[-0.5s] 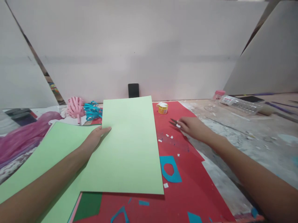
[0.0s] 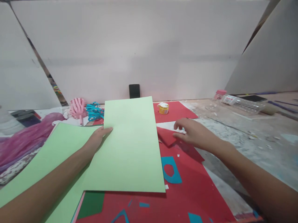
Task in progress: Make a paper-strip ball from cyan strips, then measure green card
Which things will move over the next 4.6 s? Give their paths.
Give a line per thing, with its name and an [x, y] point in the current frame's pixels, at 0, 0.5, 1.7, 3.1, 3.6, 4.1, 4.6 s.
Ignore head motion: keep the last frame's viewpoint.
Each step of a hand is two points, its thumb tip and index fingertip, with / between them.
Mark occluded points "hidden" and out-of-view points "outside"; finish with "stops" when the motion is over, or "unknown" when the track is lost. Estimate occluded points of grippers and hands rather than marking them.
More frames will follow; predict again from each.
light green card sheet: [129, 144] hidden [155, 186] [150, 176] [151, 170] stops
clear pink ruler: [172, 144] [167, 143] [167, 125] [169, 129] [160, 123] [158, 141] [160, 143]
pink thread snips: [186, 125] [194, 125] stops
right hand: [174, 135]/[177, 133] [177, 148]/[178, 145] [174, 128]/[180, 133] [180, 131]/[186, 134] [171, 126]/[174, 132] [165, 139]/[161, 138] [169, 118]/[167, 118]

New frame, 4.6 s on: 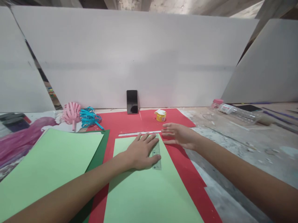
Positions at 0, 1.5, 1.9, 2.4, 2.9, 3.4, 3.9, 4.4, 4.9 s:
light green card sheet: [145, 181] [141, 180] [142, 190] stops
clear pink ruler: [156, 153] [157, 162] [160, 161] [159, 164] [161, 167] [166, 168] stops
left hand: [160, 156]/[159, 139] [163, 168]/[162, 150] [169, 164]/[162, 143] [163, 153]/[159, 139] [165, 173]/[158, 144] [171, 173]/[164, 145] [171, 173]/[164, 144] [169, 171]/[161, 146] [170, 171]/[162, 147]
right hand: [166, 127]/[164, 126] [167, 136]/[166, 133] [165, 137]/[166, 135] [160, 146]/[161, 136] [166, 143]/[163, 139] [167, 144]/[166, 141] [166, 144]/[168, 142] [167, 145]/[167, 143] [168, 145]/[167, 143]

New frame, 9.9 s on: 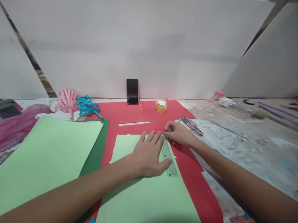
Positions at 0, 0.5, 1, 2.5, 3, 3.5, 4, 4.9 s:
right hand: [164, 135]/[167, 132] [165, 135]/[167, 132] [164, 135]/[166, 132] [165, 135]/[165, 131] [164, 133]/[164, 130] [167, 137]/[165, 133] [167, 138]/[165, 134] [169, 139]/[164, 135]

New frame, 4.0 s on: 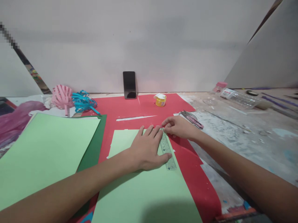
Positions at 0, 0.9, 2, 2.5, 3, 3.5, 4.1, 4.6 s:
clear pink ruler: [167, 150] [167, 150] [167, 150] [167, 150] [167, 150] [167, 150] [155, 148] [156, 144]
right hand: [165, 132]/[164, 128] [168, 133]/[163, 129] [171, 140]/[167, 133] [173, 142]/[168, 134] [173, 143]/[168, 135] [174, 147]/[171, 139] [181, 125]/[174, 119] [162, 149]/[152, 128]

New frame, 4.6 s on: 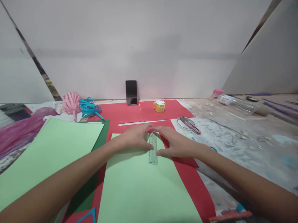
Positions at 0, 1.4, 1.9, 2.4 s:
light green card sheet: [142, 175] hidden hidden [135, 172]
clear pink ruler: [153, 147] [175, 154] [158, 162] [156, 145]
red card sheet: [186, 170] [186, 170] [186, 170] [170, 139]
right hand: [158, 152]/[150, 132] [170, 123]/[174, 128] [152, 138]/[148, 136] [150, 184]/[143, 152]

